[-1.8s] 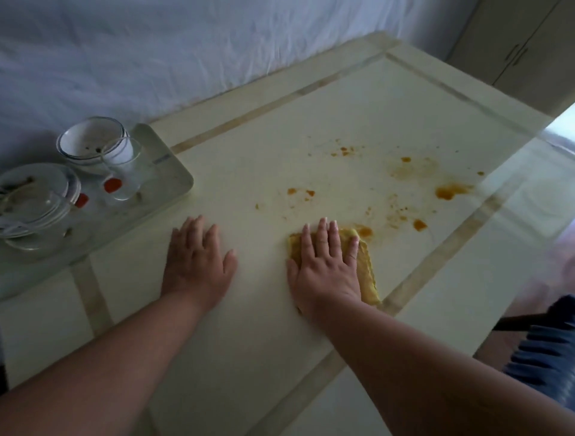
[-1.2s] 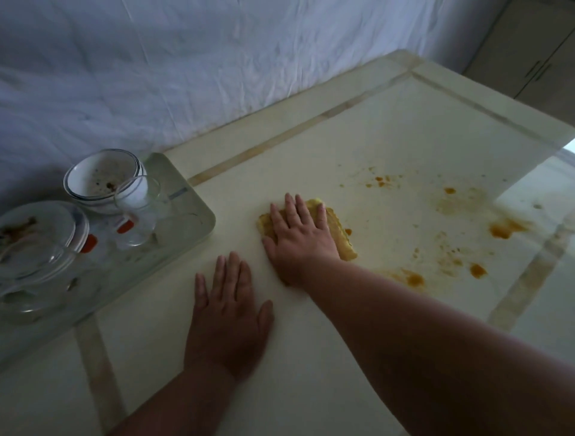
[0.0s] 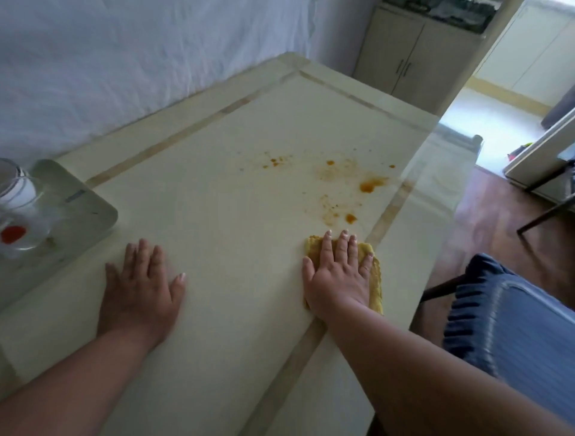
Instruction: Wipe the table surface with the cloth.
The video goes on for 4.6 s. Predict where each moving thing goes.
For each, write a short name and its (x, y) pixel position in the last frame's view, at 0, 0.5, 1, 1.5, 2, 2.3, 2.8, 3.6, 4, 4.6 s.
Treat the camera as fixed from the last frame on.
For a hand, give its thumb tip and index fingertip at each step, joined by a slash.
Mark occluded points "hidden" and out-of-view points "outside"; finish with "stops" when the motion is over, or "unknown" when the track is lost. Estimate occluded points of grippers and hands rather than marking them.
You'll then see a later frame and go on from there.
yellow cloth: (343, 274) (391, 299) (344, 224) (263, 169) (217, 141) (235, 142) (294, 169) (420, 241) (421, 229) (336, 155)
left hand: (181, 277)/(156, 256) (224, 285)/(221, 268) (223, 220)/(213, 220) (215, 201)/(186, 195) (214, 204)/(186, 195) (213, 201)/(185, 193) (216, 193)/(184, 189) (306, 206)/(281, 195) (287, 175)/(274, 181) (266, 157)/(246, 157)
right hand: (308, 255)/(332, 229) (356, 281)/(379, 253) (305, 217)/(322, 190) (229, 177)/(230, 152) (183, 142)/(185, 124) (209, 134)/(217, 120) (269, 159)/(279, 142) (393, 226)/(408, 207) (390, 216)/(403, 195) (315, 163)/(306, 144)

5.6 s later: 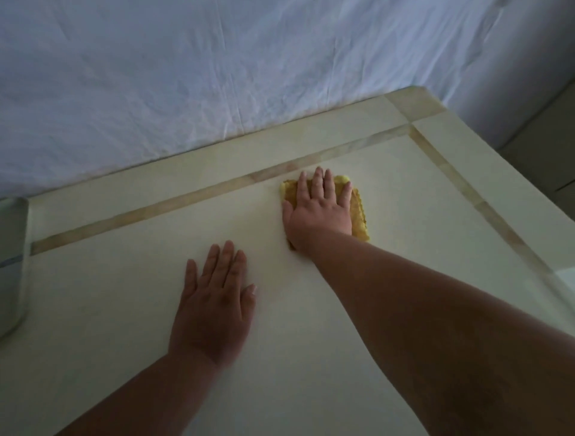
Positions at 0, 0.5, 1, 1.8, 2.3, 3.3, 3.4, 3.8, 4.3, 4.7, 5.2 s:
yellow cloth: (324, 212) (383, 291) outside (566, 418) (487, 281) (375, 213) (378, 228) (340, 303) (177, 369) (83, 417) (247, 318)
left hand: (248, 286)/(235, 253) (251, 286)/(236, 252) (322, 328)/(301, 296) (327, 256)/(311, 239) (319, 257)/(301, 227) (317, 248)/(299, 220) (315, 249)/(303, 216) (234, 263)/(240, 227) (41, 420)/(64, 359) outside outside
right hand: (288, 198)/(306, 170) (341, 270)/(364, 234) outside/(477, 392) (498, 375)/(522, 327) (439, 256)/(457, 223) (336, 202)/(347, 174) (337, 217)/(346, 189) (288, 288)/(311, 246) (114, 365)/(157, 304) (16, 422)/(65, 348) (212, 303)/(241, 255)

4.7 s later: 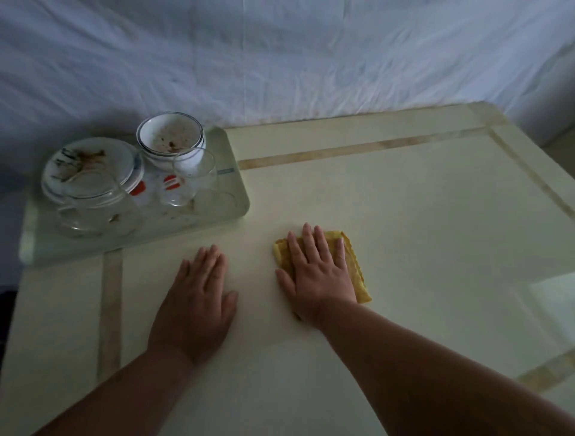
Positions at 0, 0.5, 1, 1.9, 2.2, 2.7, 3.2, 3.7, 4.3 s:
yellow cloth: (322, 271) (415, 228) (418, 213) (316, 264) (225, 311) (165, 315) (160, 308) (150, 312) (150, 312)
left hand: (228, 292)/(216, 260) (230, 292)/(219, 255) (235, 295)/(238, 259) (222, 286)/(228, 249) (105, 314)/(123, 285) (62, 338)/(77, 300) (60, 334)/(82, 307) outside unknown
right hand: (278, 268)/(291, 230) (388, 215)/(395, 191) (390, 201)/(398, 177) (272, 249)/(294, 219) (161, 306)/(198, 261) (92, 320)/(133, 266) (98, 296)/(141, 254) (167, 338)/(150, 358) outside

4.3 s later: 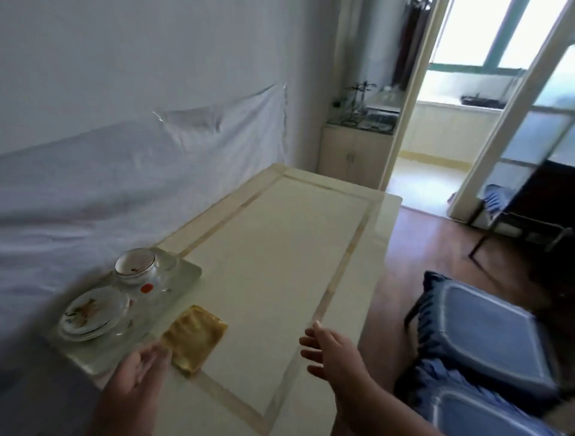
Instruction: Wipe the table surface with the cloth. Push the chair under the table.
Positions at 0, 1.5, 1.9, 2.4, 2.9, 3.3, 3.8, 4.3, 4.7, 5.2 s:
dark wooden chair with blue cushion: (481, 415) (481, 415) (481, 415) (481, 415) outside outside outside outside (379, 415) (361, 396)
left hand: (183, 344)/(172, 349) outside outside outside outside outside outside outside outside (427, 425)/(408, 422)

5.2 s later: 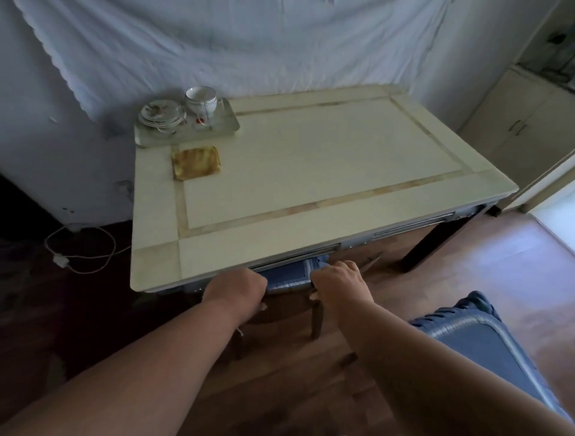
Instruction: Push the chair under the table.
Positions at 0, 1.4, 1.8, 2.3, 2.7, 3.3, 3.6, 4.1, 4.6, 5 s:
dark wooden chair with blue cushion: (277, 286) (299, 293) stops
dark wooden chair with blue cushion: (494, 364) (494, 364) (494, 364) (499, 408) (482, 398) (449, 351) (437, 334) (413, 295) (396, 271) (390, 259)
left hand: (264, 303)/(254, 291) (510, 409)/(453, 349) outside outside outside outside outside (569, 354)/(557, 347) (502, 280)/(492, 271) (492, 247)/(466, 238)
right hand: (311, 293)/(317, 287) outside outside outside outside outside outside outside (535, 265)/(535, 262) (512, 236)/(509, 236)

